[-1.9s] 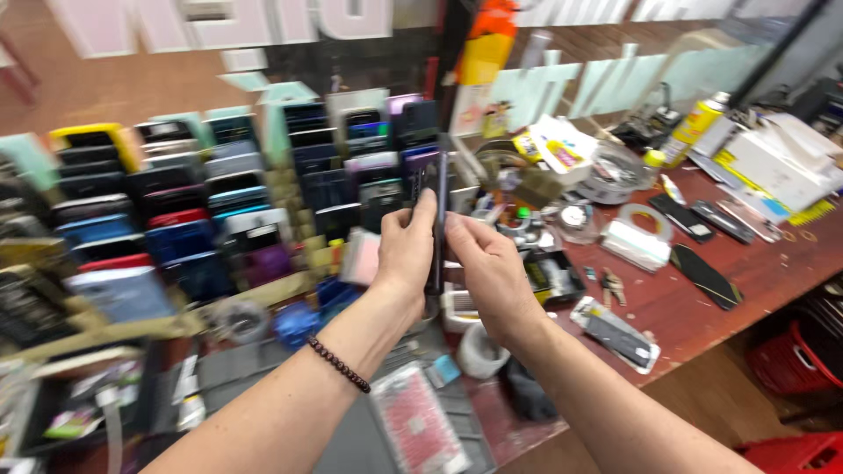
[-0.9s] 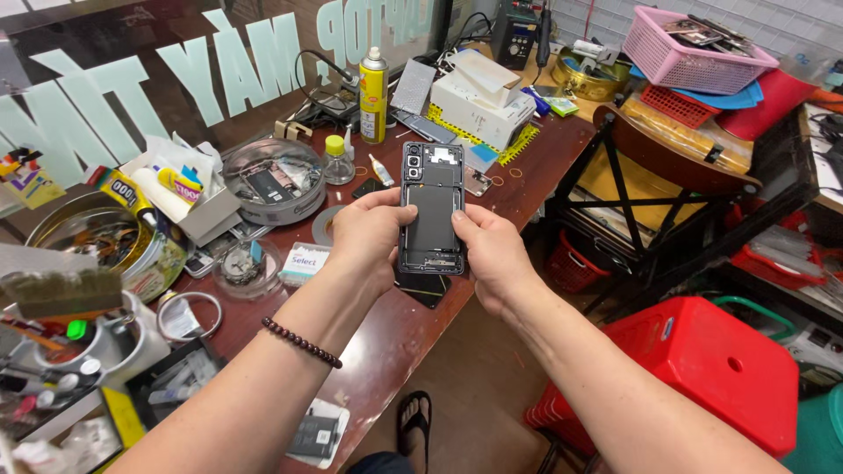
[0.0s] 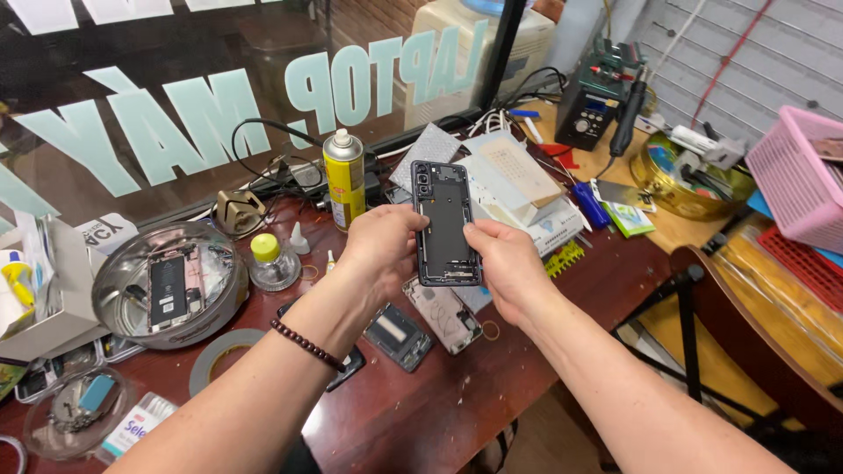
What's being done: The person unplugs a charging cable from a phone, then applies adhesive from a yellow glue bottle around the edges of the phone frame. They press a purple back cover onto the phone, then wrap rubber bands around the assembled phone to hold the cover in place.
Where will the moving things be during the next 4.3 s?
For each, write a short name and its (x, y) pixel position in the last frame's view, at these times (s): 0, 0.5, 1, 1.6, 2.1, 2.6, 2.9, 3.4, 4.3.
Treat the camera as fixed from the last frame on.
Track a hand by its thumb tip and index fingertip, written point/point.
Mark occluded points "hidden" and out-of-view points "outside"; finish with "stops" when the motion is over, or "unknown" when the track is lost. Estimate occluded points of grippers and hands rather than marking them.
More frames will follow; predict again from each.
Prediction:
black phone with exposed back: (445, 224) (481, 166) (478, 166) (480, 162) (481, 142) stops
purple phone back cover: hidden (405, 196) (405, 196) (405, 196) (405, 196) (397, 216) (401, 225) (417, 133) (438, 122)
left hand: (423, 220)/(418, 208) (419, 205)/(418, 204) (412, 216)/(405, 215) (425, 208)/(413, 208) (340, 250)/(337, 247) (360, 267)/(349, 281) (364, 275)/(348, 279) (353, 221)/(353, 224) (405, 210)/(408, 210)
right hand: (468, 226)/(452, 227) (455, 193)/(452, 192) (444, 207)/(447, 204) (455, 198)/(459, 189) (422, 186)/(420, 184) (435, 193)/(431, 191) (450, 189)/(445, 187) (404, 197)/(402, 197) (419, 197)/(415, 201)

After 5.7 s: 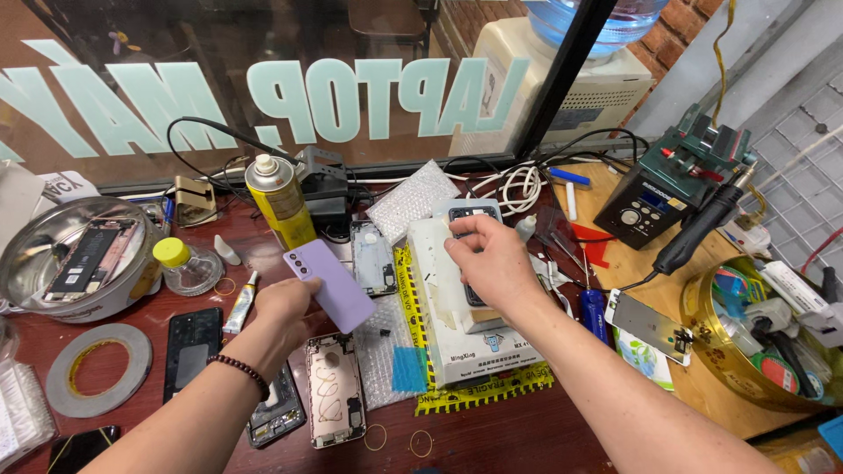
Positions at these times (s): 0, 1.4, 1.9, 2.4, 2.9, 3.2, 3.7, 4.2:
yellow glue tube: hidden outside outside outside outside outside outside (179, 280)
left hand: (319, 278)/(321, 278) (317, 239)/(318, 249) (228, 271)/(233, 281) (203, 272)/(208, 284) (183, 269)/(185, 277) (115, 214)/(107, 215) (119, 197)/(108, 182) (329, 254)/(330, 220)
right hand: (447, 245)/(450, 234) (325, 249)/(315, 245) (226, 280)/(221, 275) (202, 284)/(198, 280) (206, 291)/(205, 282) (214, 289)/(217, 278) (248, 282)/(252, 274) (358, 220)/(346, 225)

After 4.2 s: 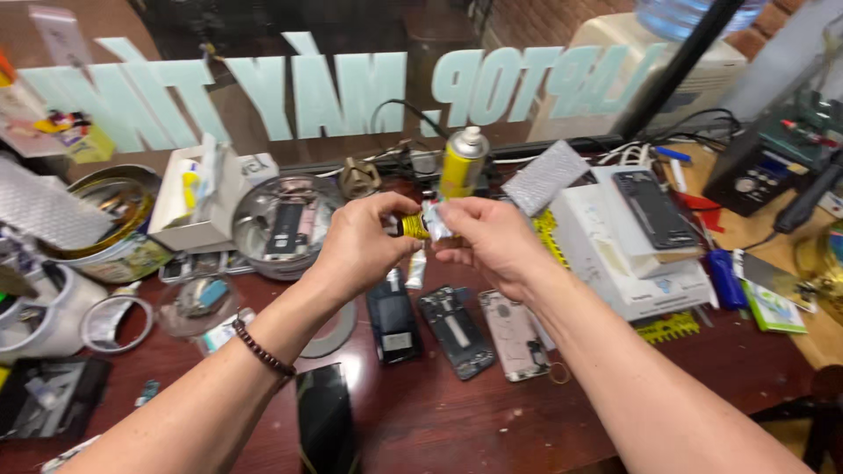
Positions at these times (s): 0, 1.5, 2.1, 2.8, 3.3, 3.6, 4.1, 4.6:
black phone with exposed back: (653, 209) (625, 226) (623, 228) (603, 233) (615, 230) (628, 226) (648, 219) (648, 219)
yellow glue tube: (421, 225) (711, 198) (728, 191) (772, 181) (744, 189) (746, 188) (743, 188) (735, 187)
small white glue cap: hidden (627, 195) (606, 202) (557, 243) (555, 243) (559, 242) stops
left hand: (420, 239)/(419, 208) (579, 214)/(568, 193) (569, 229)/(555, 201) (551, 204)/(526, 203) (544, 203)/(534, 203) (553, 206)/(543, 201) (528, 182)/(519, 187) (509, 181)/(509, 184)
right hand: (446, 207)/(431, 213) (661, 201)/(652, 204) (638, 205)/(629, 209) (589, 231)/(575, 233) (585, 235)/(573, 234) (589, 234)/(577, 233) (591, 234)/(581, 236) (596, 231)/(582, 233)

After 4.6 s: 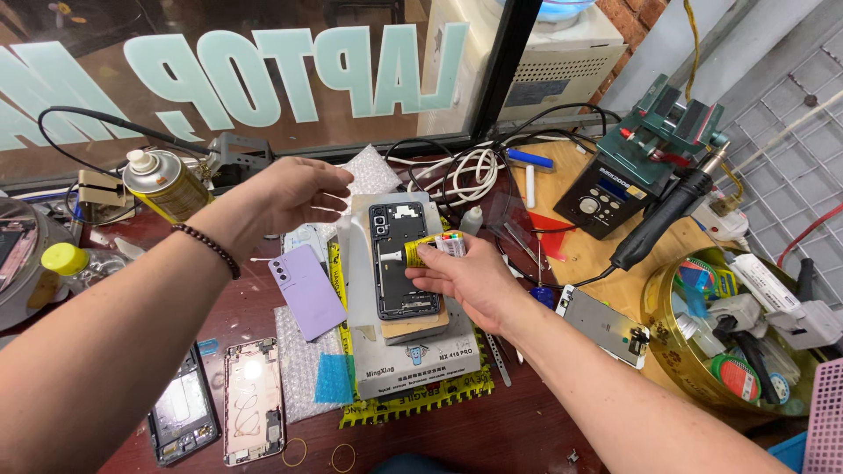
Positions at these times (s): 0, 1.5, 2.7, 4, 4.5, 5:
yellow glue tube: (433, 248) (460, 233) (461, 229) (381, 193) (407, 178) (417, 170)
small white glue cap: (390, 257) (395, 248) (424, 246) (313, 218) (249, 244) (205, 297)
left hand: (344, 180)/(348, 183) (393, 269)/(390, 282) (387, 266)/(362, 263) (338, 191)/(352, 230) (258, 243)/(266, 258) (217, 304)/(205, 305)
right hand: (423, 248)/(419, 247) (452, 229)/(445, 230) (456, 227)/(447, 228) (379, 201)/(370, 190) (403, 185)/(400, 178) (411, 177)/(416, 173)

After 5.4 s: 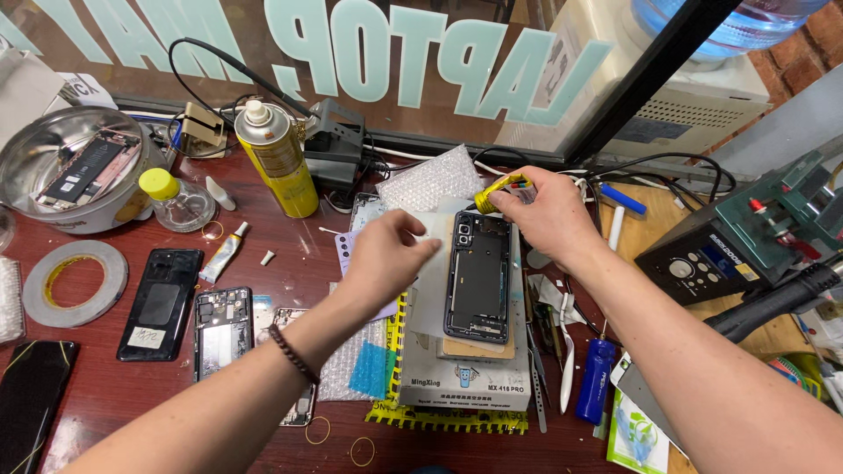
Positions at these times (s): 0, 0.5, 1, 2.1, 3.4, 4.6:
yellow glue tube: (501, 192) (493, 189) (493, 186) (501, 187) (518, 192) (540, 201)
left hand: (436, 242)/(417, 235) (470, 264)/(440, 232) (469, 262)/(439, 232) (465, 260)/(437, 230) stops
right hand: (493, 196)/(497, 188) (485, 192)/(491, 183) (485, 192)/(488, 183) (494, 193)/(495, 186) (511, 194)/(509, 191) (532, 203)/(529, 197)

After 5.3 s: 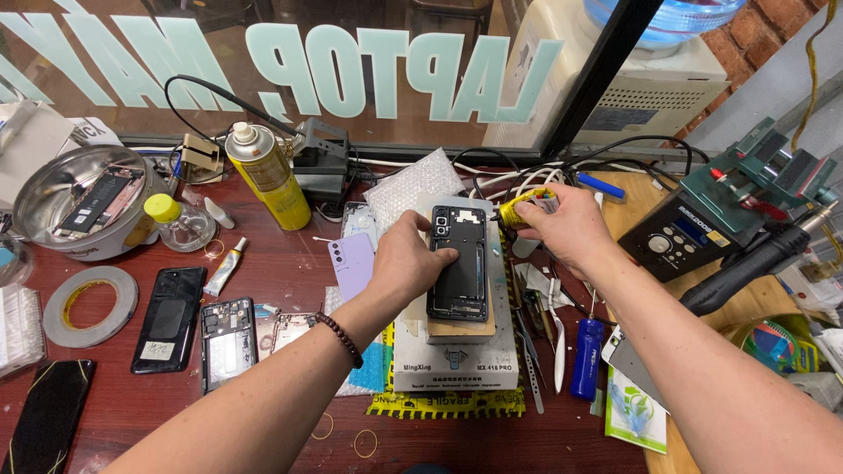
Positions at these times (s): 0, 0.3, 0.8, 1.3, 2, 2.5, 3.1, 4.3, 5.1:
black phone with exposed back: (458, 263) (459, 262) (459, 261) (459, 258) (462, 256) (464, 256) (477, 260) (468, 251) (469, 248)
yellow glue tube: (526, 205) (526, 208) (525, 212) (528, 218) (530, 227) (533, 234) (551, 249) (541, 258) (541, 271)
left hand: (453, 255)/(424, 229) (453, 255)/(424, 229) (454, 252)/(424, 227) (454, 250)/(426, 224) (456, 249)/(429, 224) (458, 248)/(429, 222) (471, 252)/(442, 226) (465, 242)/(435, 219) (465, 240)/(437, 217)
right hand: (519, 207)/(517, 201) (519, 208)/(516, 204) (519, 215)/(516, 207) (520, 219)/(518, 213) (525, 231)/(523, 223) (527, 237)/(524, 228) (542, 252)/(540, 247) (534, 259)/(533, 254) (534, 273)/(530, 266)

